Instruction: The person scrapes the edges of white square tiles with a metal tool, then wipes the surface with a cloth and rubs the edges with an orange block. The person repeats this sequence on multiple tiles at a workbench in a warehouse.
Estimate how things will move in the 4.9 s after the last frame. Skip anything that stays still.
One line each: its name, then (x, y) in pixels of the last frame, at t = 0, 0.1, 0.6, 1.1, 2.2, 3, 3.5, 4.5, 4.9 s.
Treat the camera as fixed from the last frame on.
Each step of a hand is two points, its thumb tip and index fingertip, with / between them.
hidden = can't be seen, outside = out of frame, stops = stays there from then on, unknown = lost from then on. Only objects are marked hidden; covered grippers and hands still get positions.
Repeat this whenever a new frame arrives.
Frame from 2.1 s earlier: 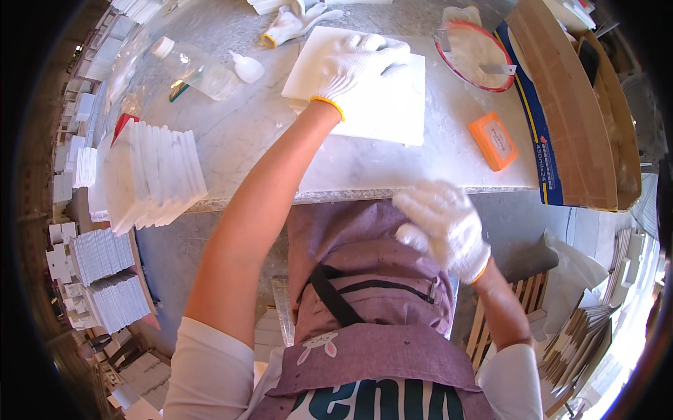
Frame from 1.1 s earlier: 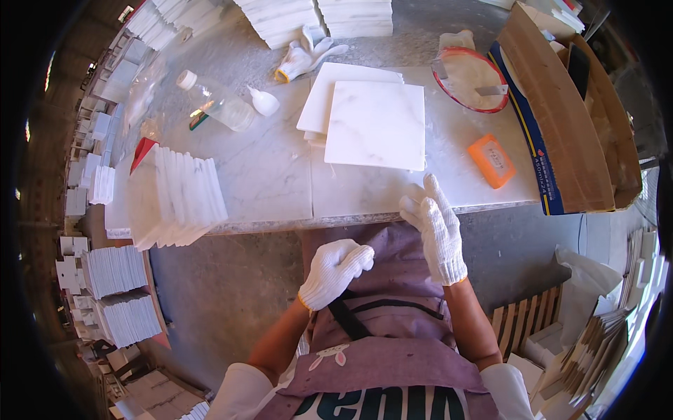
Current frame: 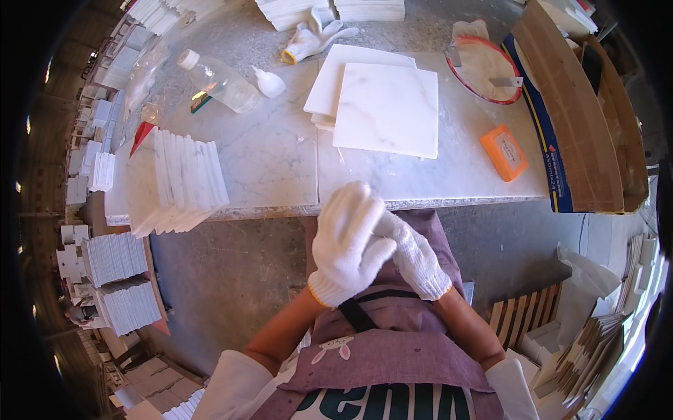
clear plastic bottle with white cap: (223, 84) (223, 84) (223, 84) (223, 84) (223, 84) (216, 84) (180, 105) (346, 167) (345, 154)
spare white knit glove: (312, 39) (312, 39) (312, 39) (312, 39) (312, 39) (314, 46) outside (402, 207) (385, 198)
left hand: (385, 236)/(375, 200) (415, 269)/(416, 228) (310, 186)/(291, 156) (393, 248)/(391, 210) (246, 113)/(202, 112) (244, 81)/(203, 77) (218, 98)/(175, 96) (350, 192)/(360, 123) (343, 173)/(378, 111)
right hand: (397, 232)/(379, 213) (384, 242)/(366, 219) (383, 248)/(345, 231) (376, 248)/(356, 234) (387, 177)/(379, 168) (327, 35)/(352, 37) outside (427, 173)/(425, 147) (419, 175)/(413, 146)

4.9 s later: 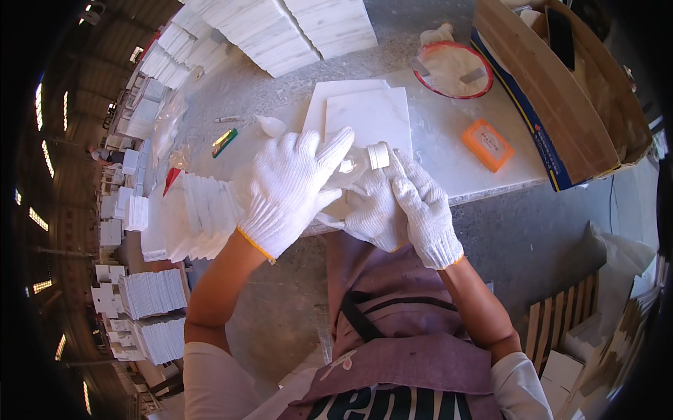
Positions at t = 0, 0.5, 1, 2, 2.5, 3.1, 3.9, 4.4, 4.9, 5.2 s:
clear plastic bottle with white cap: (321, 173) (315, 165) (307, 163) (218, 155) stops
spare white knit glove: (373, 208) (372, 208) (368, 211) (466, 186) (438, 172) (427, 173) (424, 173) (438, 203) (435, 209) (425, 212)
left hand: (330, 190)/(345, 134) (326, 184)/(348, 132) (320, 179)/(350, 130) (229, 139)/(197, 148) (235, 165)/(206, 172) (374, 160)/(383, 126) (378, 161)/(384, 125) (379, 158)/(384, 123) (372, 152)/(380, 122) (352, 149)/(355, 121)
right hand: (395, 181)/(390, 158) (393, 182)/(388, 160) (393, 180)/(382, 160) (487, 163)/(486, 145) (444, 167)/(438, 141) (432, 167)/(410, 138) (435, 179)/(411, 132) (439, 191)/(422, 145) (449, 176)/(440, 149) (454, 177)/(436, 162)

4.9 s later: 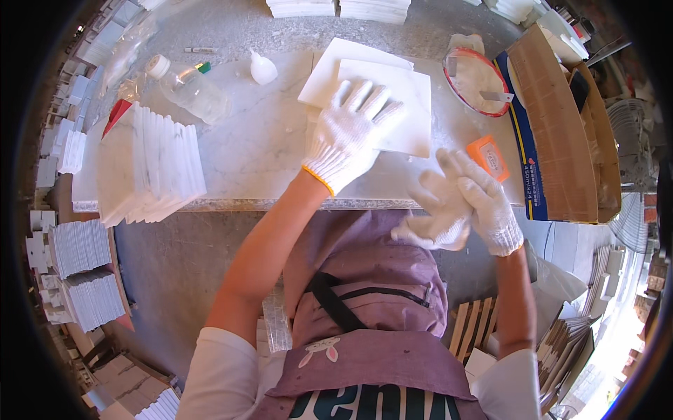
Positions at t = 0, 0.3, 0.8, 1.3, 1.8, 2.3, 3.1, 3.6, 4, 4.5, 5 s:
clear plastic bottle with white cap: (191, 90) (191, 90) (191, 90) (190, 87) (294, 108) (333, 105) (347, 88) (350, 80) (337, 78) (246, 70) (187, 102)
spare white knit glove: (439, 213) (426, 213) (419, 226) (392, 212) (384, 190) (383, 186) (382, 187) (384, 186) (382, 186) (385, 187) (428, 207)
white square marble tile: (383, 107) (369, 102) stops
left hand: (375, 132)/(398, 104) (355, 123)/(369, 93) (259, 129)/(226, 115) (215, 77)/(163, 71) (296, 129)/(299, 69) (327, 119)/(364, 86) (359, 110)/(391, 88) (366, 103)/(397, 84) (354, 101)/(388, 78) (275, 90)/(226, 50) (212, 96)/(164, 92)
right hand: (460, 185)/(450, 153) (465, 187)/(444, 165) (452, 193)/(439, 189) (425, 189)/(409, 175) (408, 149)/(403, 155) (403, 149)/(401, 154) (400, 146)/(400, 154) (402, 144)/(400, 153) (401, 145)/(400, 154) (407, 145)/(402, 153) (448, 181)/(441, 166)

